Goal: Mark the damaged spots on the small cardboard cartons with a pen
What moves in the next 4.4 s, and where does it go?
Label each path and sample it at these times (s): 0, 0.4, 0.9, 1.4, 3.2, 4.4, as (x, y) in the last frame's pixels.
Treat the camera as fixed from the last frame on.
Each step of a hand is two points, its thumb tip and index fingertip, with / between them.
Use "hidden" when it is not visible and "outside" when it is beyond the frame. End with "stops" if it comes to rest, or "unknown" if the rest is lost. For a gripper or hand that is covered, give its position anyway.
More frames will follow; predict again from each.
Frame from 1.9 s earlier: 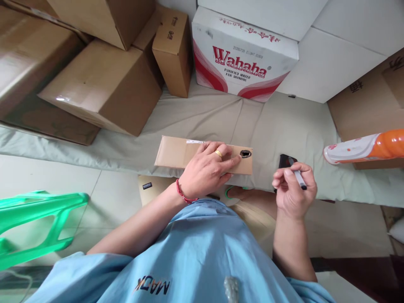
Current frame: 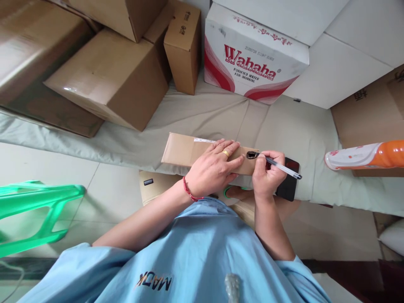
black and white pen: (280, 166) (281, 168) (281, 170) (280, 172) hidden (260, 168)

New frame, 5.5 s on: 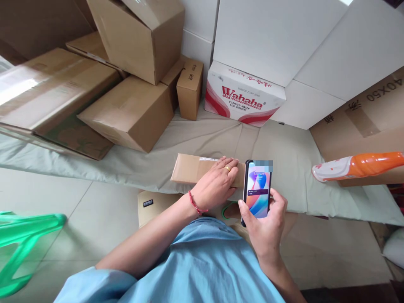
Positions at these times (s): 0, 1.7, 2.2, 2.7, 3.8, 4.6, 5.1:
small taped cardboard carton: (208, 171) (287, 165) (324, 133) (320, 139) stops
black smartphone: (258, 193) hidden (279, 190) stops
small flat printed cardboard carton: (190, 88) (190, 88) (190, 88) (190, 88) (184, 128) (236, 202) (237, 166)
left hand: (232, 186)/(239, 176) (230, 171)/(224, 161) (208, 176)/(210, 175) (208, 176)/(211, 175) (183, 135)/(149, 116) (204, 199)/(203, 187) (194, 179)/(198, 170)
right hand: (241, 199)/(269, 190) (288, 183)/(308, 165) (312, 132)/(334, 131) unknown

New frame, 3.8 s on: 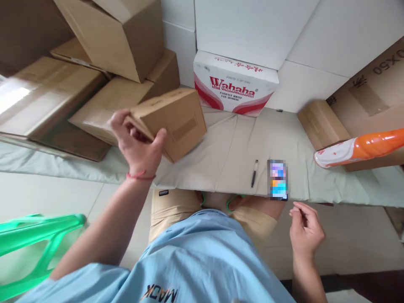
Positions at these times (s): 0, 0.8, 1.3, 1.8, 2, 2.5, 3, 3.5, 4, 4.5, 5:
small flat printed cardboard carton: (172, 124) (230, 192) (231, 158) (224, 155) (222, 153) (224, 152) (231, 153) (233, 152) (232, 155) (232, 153) (225, 150)
left hand: (171, 131)/(135, 114) (193, 191)/(196, 180) (186, 173)/(192, 164) (200, 172)/(196, 161) (199, 170)/(196, 161) (200, 168)/(198, 163) (207, 172)/(207, 167) (200, 178)/(206, 161) stops
right hand: (296, 209)/(294, 207) (255, 205)/(250, 192) (250, 173)/(251, 160) (239, 174)/(244, 155) (240, 178)/(245, 155) (243, 178)/(245, 155) (251, 170)/(252, 157) (259, 168)/(255, 161) (256, 170)/(252, 165) (254, 171)/(252, 160) (240, 170)/(242, 160)

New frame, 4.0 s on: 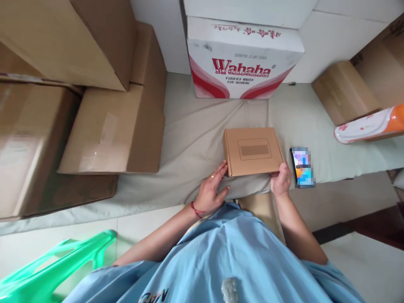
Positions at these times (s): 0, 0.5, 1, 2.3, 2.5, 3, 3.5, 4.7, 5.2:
black and white pen: (278, 159) (278, 159) (278, 159) (278, 159) (278, 159) hidden hidden (291, 160) (271, 150)
small flat printed cardboard carton: (253, 151) (253, 151) (247, 150) (230, 137) (235, 134) (247, 142) (246, 151) (242, 161) (241, 161)
right hand: (283, 164)/(274, 157) (284, 168)/(276, 153) (270, 172)/(267, 158) (263, 165)/(273, 142) (262, 166)/(271, 142) (279, 151)/(258, 151) (273, 161)/(262, 152) (287, 159)/(290, 161) (261, 146)/(261, 146)

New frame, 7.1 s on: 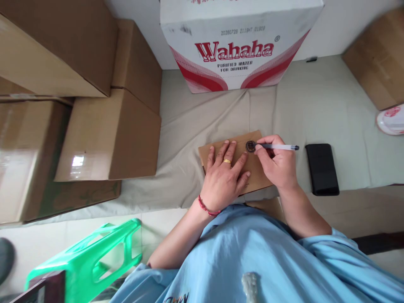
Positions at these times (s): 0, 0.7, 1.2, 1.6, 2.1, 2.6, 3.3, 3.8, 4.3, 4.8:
right hand: (257, 146)/(257, 146) (256, 147)/(256, 146) (256, 147)/(257, 147) (258, 149)/(258, 150) (258, 150)/(258, 151) (262, 151)/(262, 152) (264, 145)/(264, 144) (255, 146)/(256, 145) (260, 144)/(261, 143) (266, 148)/(266, 147)

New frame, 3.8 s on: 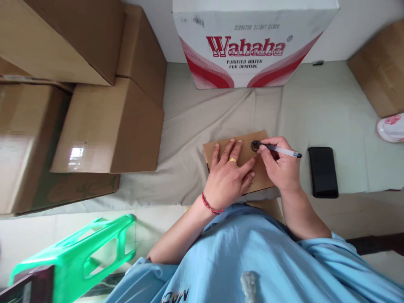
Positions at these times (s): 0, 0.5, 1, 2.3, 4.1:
black and white pen: (278, 149) (283, 147) (287, 150) (282, 150) hidden
black smartphone: (323, 172) (323, 172) (323, 172) (323, 170) (293, 169)
right hand: (262, 146)/(261, 144) (266, 144)/(267, 143) (271, 149)/(272, 147) (305, 175)/(335, 165) (274, 175)/(305, 163)

